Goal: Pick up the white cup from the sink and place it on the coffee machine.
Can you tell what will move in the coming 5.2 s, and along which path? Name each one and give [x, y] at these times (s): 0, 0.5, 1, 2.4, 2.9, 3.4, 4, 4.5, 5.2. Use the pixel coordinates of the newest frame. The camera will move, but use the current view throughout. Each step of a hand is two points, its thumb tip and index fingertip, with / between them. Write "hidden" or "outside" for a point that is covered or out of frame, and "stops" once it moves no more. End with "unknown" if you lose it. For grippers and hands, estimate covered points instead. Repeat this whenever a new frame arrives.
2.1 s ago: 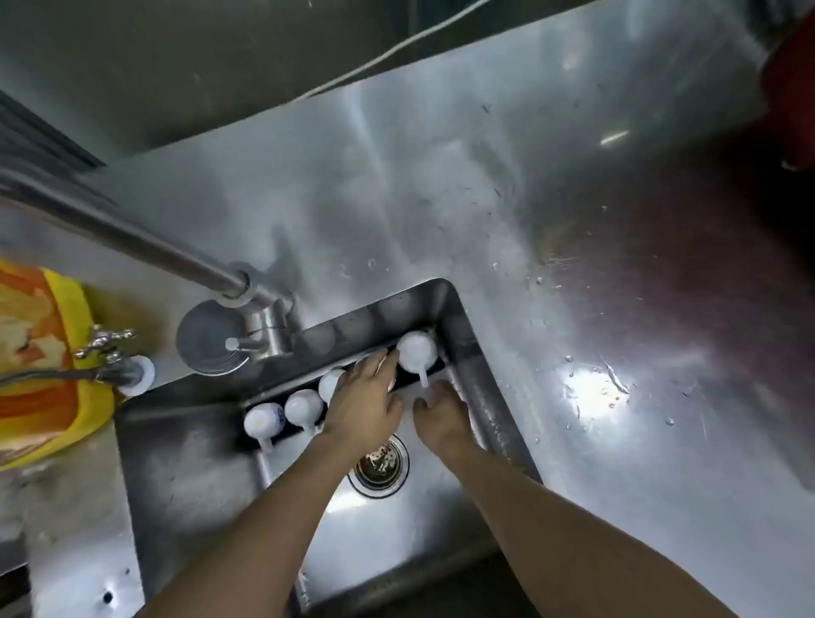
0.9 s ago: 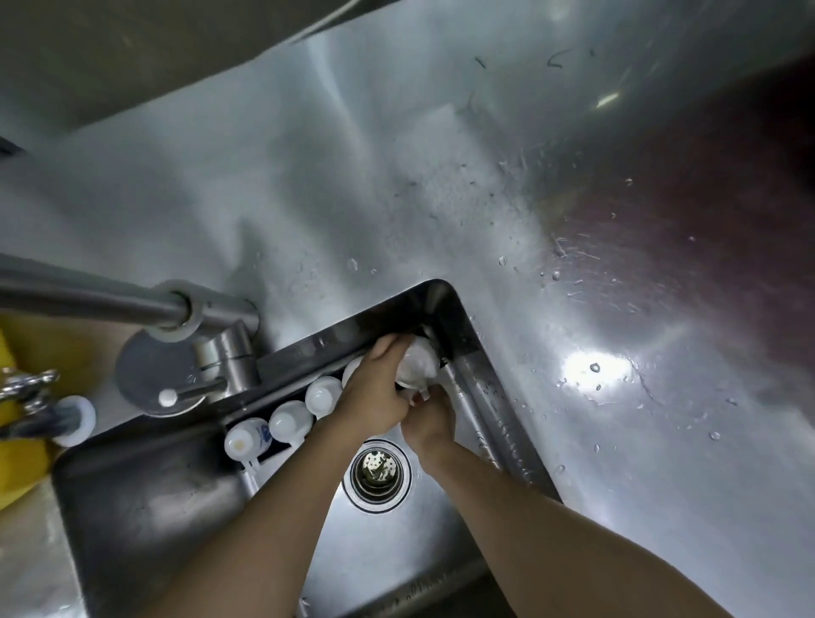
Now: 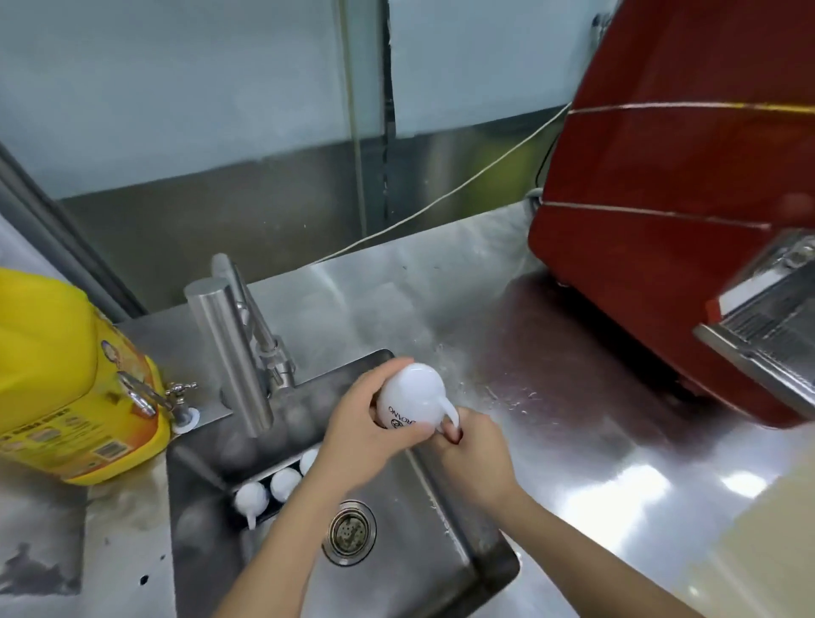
white logo cup: [413, 399] [587, 340] outside outside outside outside outside outside outside
left hand: [432, 428]/[415, 364] [642, 395]/[598, 287] outside outside outside outside outside outside outside
right hand: [434, 431]/[462, 444] [613, 389]/[652, 409] outside outside outside outside outside outside outside

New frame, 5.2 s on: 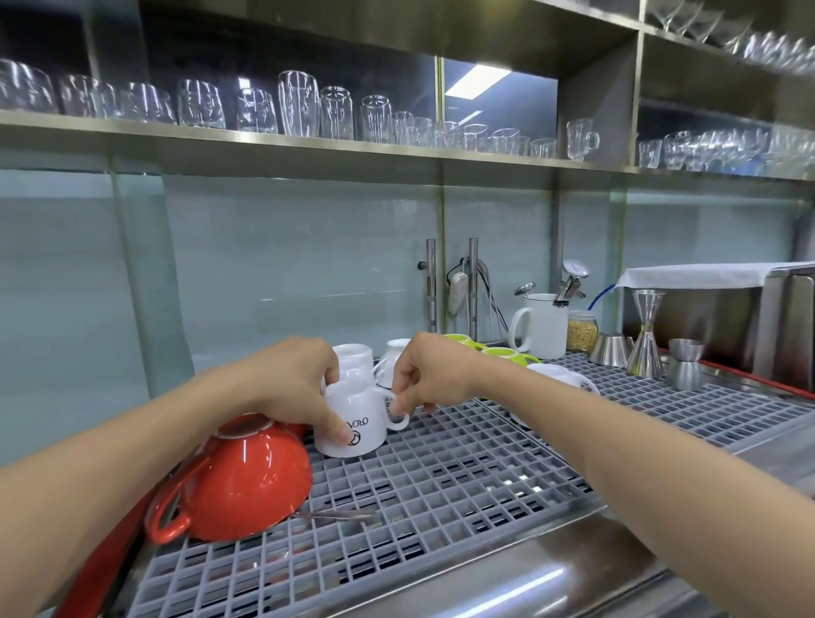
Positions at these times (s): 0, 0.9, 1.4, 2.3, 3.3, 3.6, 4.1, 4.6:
left hand: [353, 440]/[336, 396] [359, 439]/[330, 414] [157, 445]/[120, 465] unknown
right hand: [392, 410]/[403, 405] [410, 393]/[411, 396] [198, 414]/[232, 414] unknown

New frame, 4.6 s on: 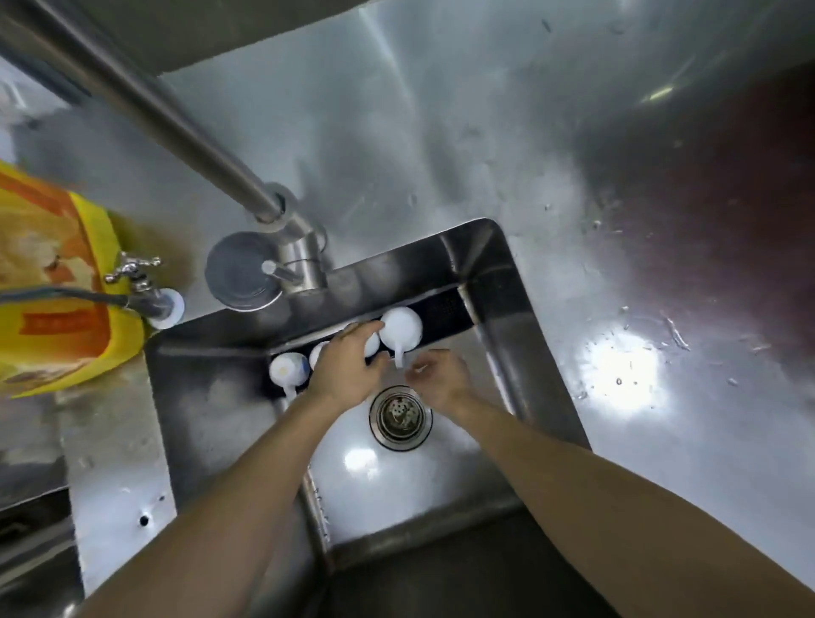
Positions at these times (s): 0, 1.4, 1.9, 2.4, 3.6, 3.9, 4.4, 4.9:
white logo cup: [400, 330] [414, 344] [456, 387] [735, 466] hidden hidden hidden hidden
left hand: [382, 357]/[380, 327] [418, 380]/[420, 315] [438, 449]/[459, 351] [715, 606]/outside unknown
right hand: [406, 375]/[406, 382] [411, 386]/[406, 391] [503, 421]/[512, 458] outside unknown

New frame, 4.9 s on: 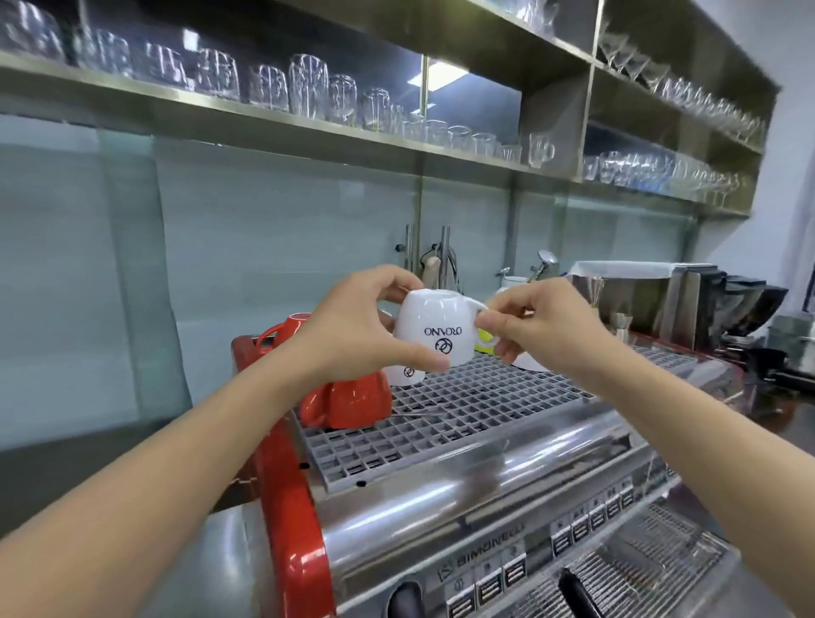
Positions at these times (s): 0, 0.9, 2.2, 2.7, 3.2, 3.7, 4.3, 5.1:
white logo cup: [437, 329] [433, 373] [433, 394] [433, 394] hidden hidden hidden hidden
left hand: [448, 366]/[429, 296] [450, 389]/[419, 349] [391, 387]/[351, 333] outside unknown
right hand: [478, 315]/[477, 324] [462, 367]/[470, 362] [413, 374]/[385, 339] unknown

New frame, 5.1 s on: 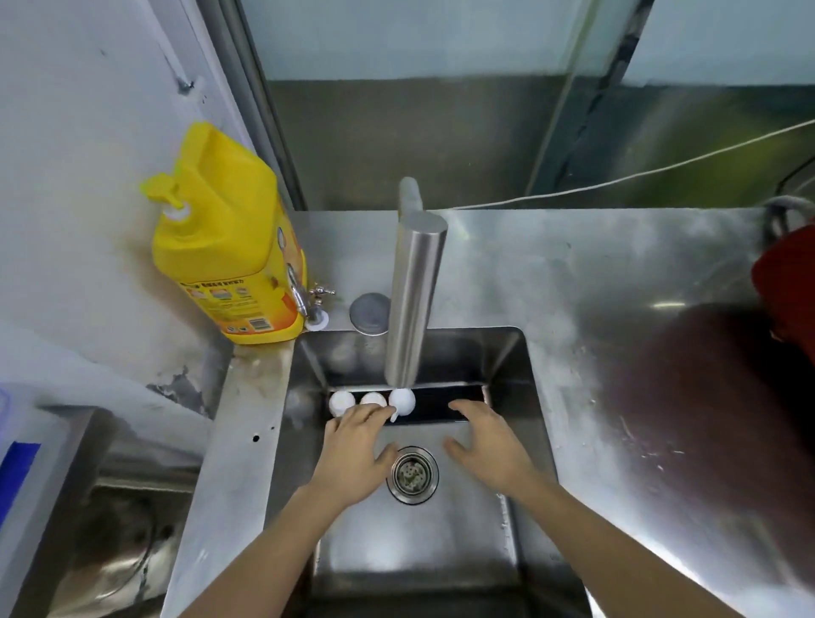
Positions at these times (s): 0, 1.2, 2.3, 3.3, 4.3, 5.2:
small plain white cup: [401, 401] [403, 398] [419, 390] [476, 444] outside hidden
left hand: [395, 443]/[394, 406] [391, 410]/[396, 384] [428, 397]/[436, 371] [475, 448]/[465, 426] outside unknown
right hand: [444, 439]/[450, 401] [409, 415]/[410, 401] [432, 419]/[418, 389] [468, 485]/[489, 416] outside unknown

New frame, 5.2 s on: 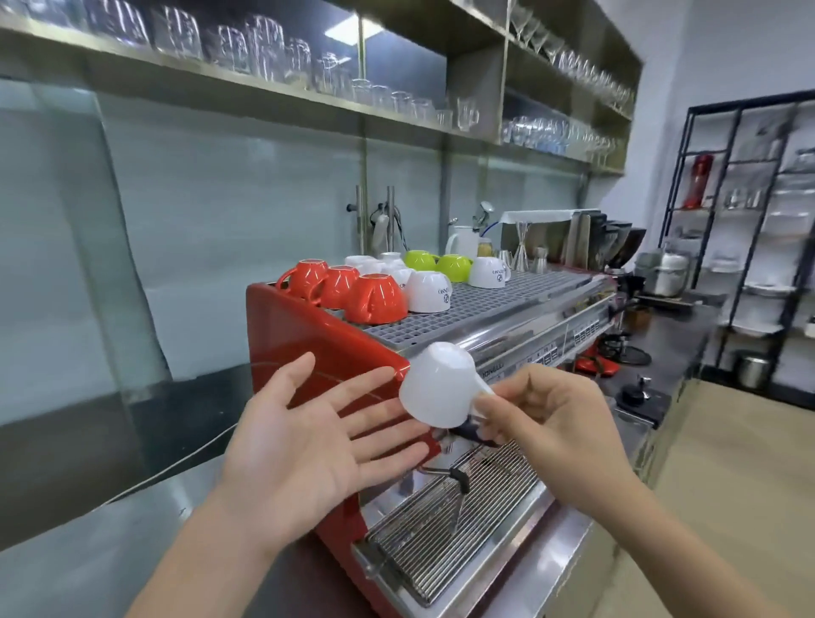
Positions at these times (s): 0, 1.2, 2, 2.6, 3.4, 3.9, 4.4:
small plain white cup: [439, 385] [438, 214] [431, 222] [420, 263] [420, 270] [431, 265] hidden
left hand: [331, 354]/[401, 374] [399, 182]/[422, 211] [407, 179]/[416, 216] [416, 208]/[404, 261] [419, 210]/[404, 261] [411, 206]/[386, 231] [270, 262]/[221, 230]
right hand: [478, 402]/[487, 407] [453, 221]/[454, 221] [437, 224]/[441, 223] [428, 261]/[429, 257] [425, 261]/[426, 260] [409, 233]/[408, 230] [288, 257]/[269, 208]

